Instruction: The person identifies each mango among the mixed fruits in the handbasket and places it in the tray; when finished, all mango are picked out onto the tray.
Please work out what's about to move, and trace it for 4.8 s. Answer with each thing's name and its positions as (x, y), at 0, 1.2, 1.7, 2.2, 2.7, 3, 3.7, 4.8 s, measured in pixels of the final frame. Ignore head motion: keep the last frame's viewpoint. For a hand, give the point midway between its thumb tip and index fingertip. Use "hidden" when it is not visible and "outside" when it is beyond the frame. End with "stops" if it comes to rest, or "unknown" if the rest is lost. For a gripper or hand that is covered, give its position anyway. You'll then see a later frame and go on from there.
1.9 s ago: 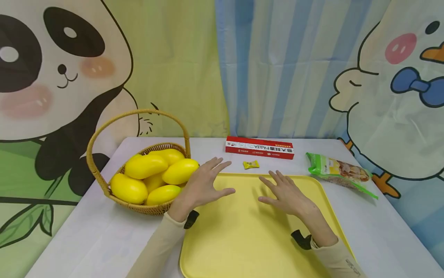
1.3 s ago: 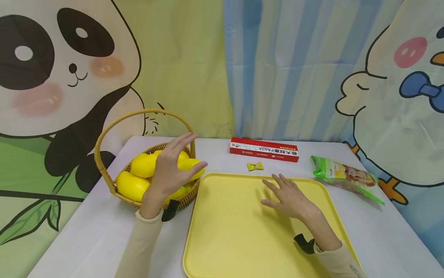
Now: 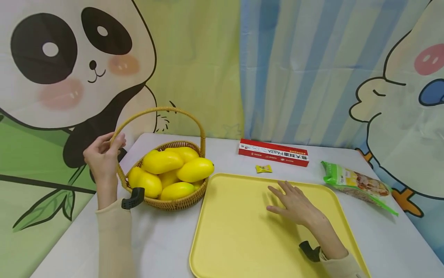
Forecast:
right hand: (268, 199) (255, 189) (222, 167) (195, 169) (190, 173) (190, 172) (189, 171) (196, 171)

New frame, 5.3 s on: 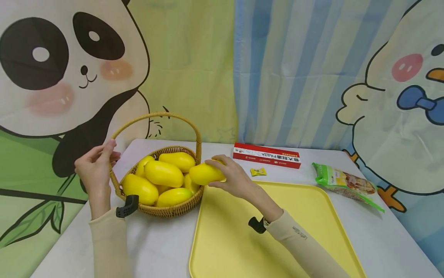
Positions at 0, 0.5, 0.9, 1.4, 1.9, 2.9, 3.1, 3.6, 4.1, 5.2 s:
yellow mango: (207, 175) (216, 172) (224, 172) (230, 173) (228, 178) (224, 186) stops
right hand: (204, 174) (214, 172) (222, 172) (227, 173) (225, 178) (221, 185) (222, 187) (223, 188) (225, 188) (212, 178)

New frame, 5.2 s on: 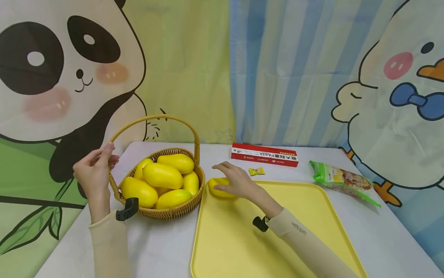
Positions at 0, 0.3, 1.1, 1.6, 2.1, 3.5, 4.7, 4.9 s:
yellow mango: (162, 175) (162, 175) (162, 175) (162, 175) (161, 175) (162, 175) (170, 174) (173, 173)
right hand: (211, 178) (203, 175) (168, 172) (162, 174) (159, 176) (158, 177) (168, 175) (171, 176)

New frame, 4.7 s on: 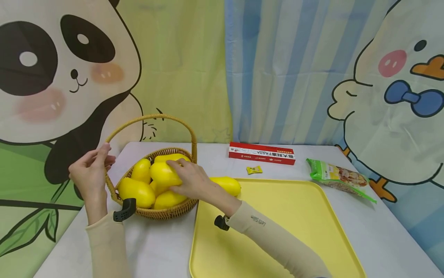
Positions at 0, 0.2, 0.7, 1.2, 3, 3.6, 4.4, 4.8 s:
yellow mango: (168, 174) (170, 173) (176, 174) (188, 175) (214, 172) (220, 176) (219, 186) (219, 191)
right hand: (165, 176) (168, 176) (174, 176) (185, 176) (211, 174) (218, 177) (218, 188) (219, 194)

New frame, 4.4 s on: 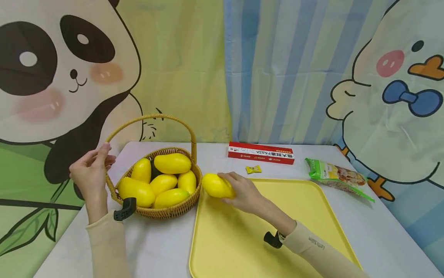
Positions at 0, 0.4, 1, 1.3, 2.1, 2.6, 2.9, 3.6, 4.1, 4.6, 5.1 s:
yellow mango: (219, 185) (219, 191) (219, 196) (219, 198) (219, 201) stops
right hand: (218, 188) (218, 193) (218, 198) (218, 200) (217, 203) (217, 203) (217, 204) (216, 206) (216, 206) (215, 199) (201, 189)

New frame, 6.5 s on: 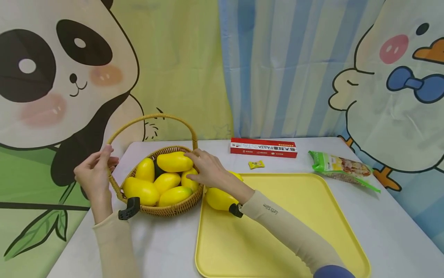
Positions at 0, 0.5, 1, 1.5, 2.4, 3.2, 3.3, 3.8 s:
right hand: (183, 165) (179, 165) (178, 164) (177, 162) (172, 162) stops

